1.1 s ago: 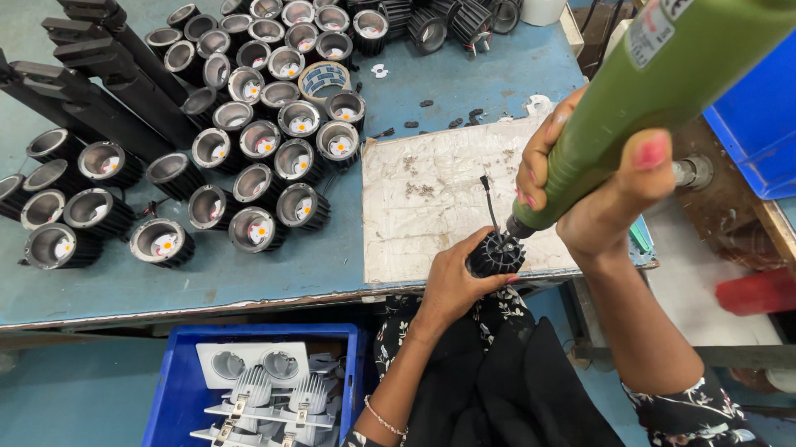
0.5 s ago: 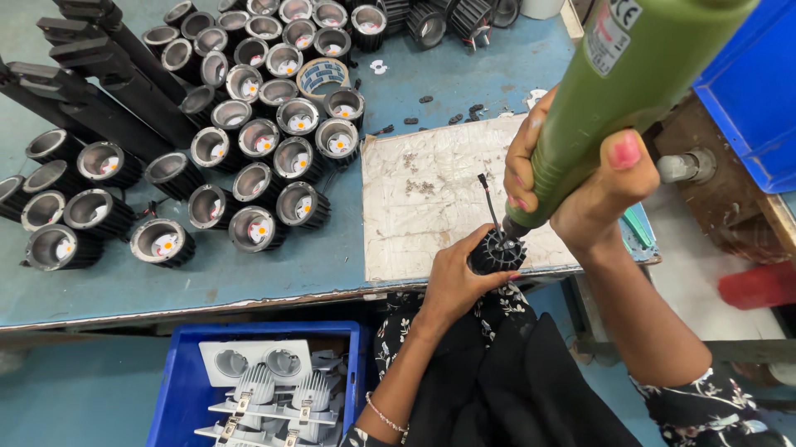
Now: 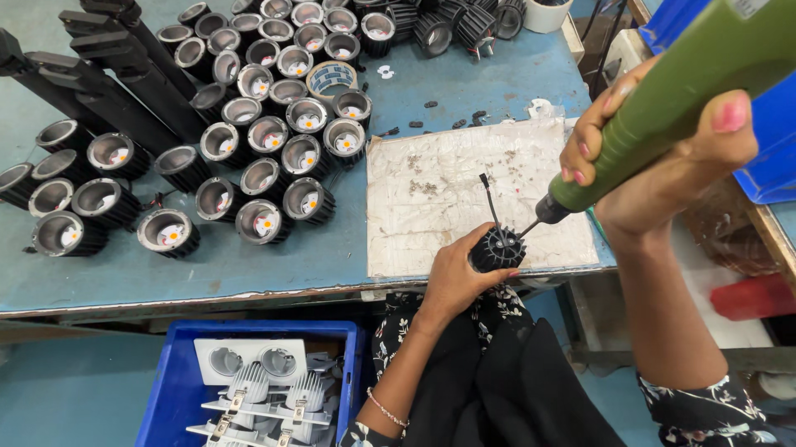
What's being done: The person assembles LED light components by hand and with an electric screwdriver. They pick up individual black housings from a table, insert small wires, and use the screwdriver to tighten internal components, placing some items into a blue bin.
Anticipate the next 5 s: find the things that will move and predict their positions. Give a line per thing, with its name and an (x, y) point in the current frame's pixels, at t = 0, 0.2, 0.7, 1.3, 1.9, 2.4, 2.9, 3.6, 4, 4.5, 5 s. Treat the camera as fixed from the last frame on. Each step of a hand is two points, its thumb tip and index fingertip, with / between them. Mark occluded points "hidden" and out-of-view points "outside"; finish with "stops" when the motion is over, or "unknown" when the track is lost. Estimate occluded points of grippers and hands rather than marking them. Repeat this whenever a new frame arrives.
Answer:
green electric screwdriver: (665, 106) (651, 104) (643, 106) (640, 98) hidden hidden hidden hidden outside stops
black finned LED housing: (499, 250) (498, 249) (497, 248) (498, 250) (439, 266) (241, 353) outside outside (16, 223) stops
left hand: (518, 275)/(491, 224) (517, 275)/(492, 225) (516, 273)/(492, 223) (517, 275)/(488, 225) (425, 263)/(428, 227) (232, 299)/(279, 256) outside (49, 223)/outside unknown
right hand: (734, 131)/(622, 118) (724, 126)/(615, 119) (704, 141)/(589, 141) (729, 130)/(575, 149) (657, 197)/(642, 172) (532, 226)/(539, 222) (530, 230)/(534, 230) (519, 234)/(526, 234) (511, 237)/(516, 226) (506, 220)/(516, 229) (504, 216)/(513, 227)

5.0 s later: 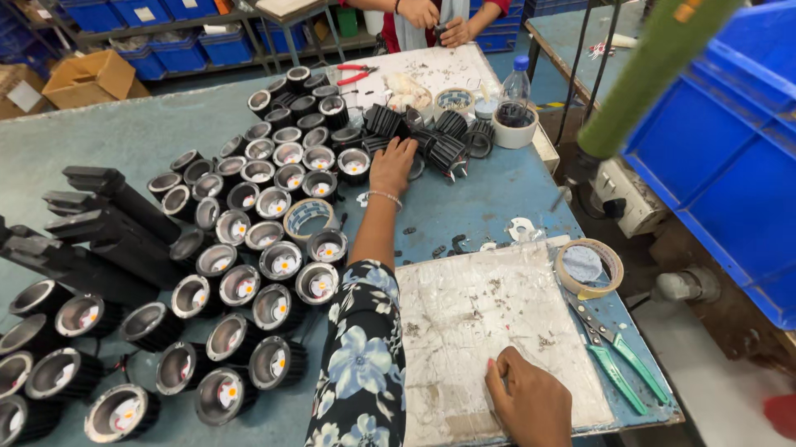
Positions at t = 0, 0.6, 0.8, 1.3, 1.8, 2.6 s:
black finned LED housing: (409, 163) (402, 170) (399, 177) (489, 409) (490, 390) (490, 395)
left hand: (405, 168)/(414, 142) (406, 190)/(402, 146) (413, 197)/(392, 151) outside/(483, 369) (524, 444)/(484, 361) (515, 429)/(476, 368)
right hand: (490, 364)/(503, 376) (490, 365)/(502, 379) (490, 368)/(503, 381) (549, 349)/(493, 331) (502, 349)/(492, 322) (525, 375)/(510, 346)

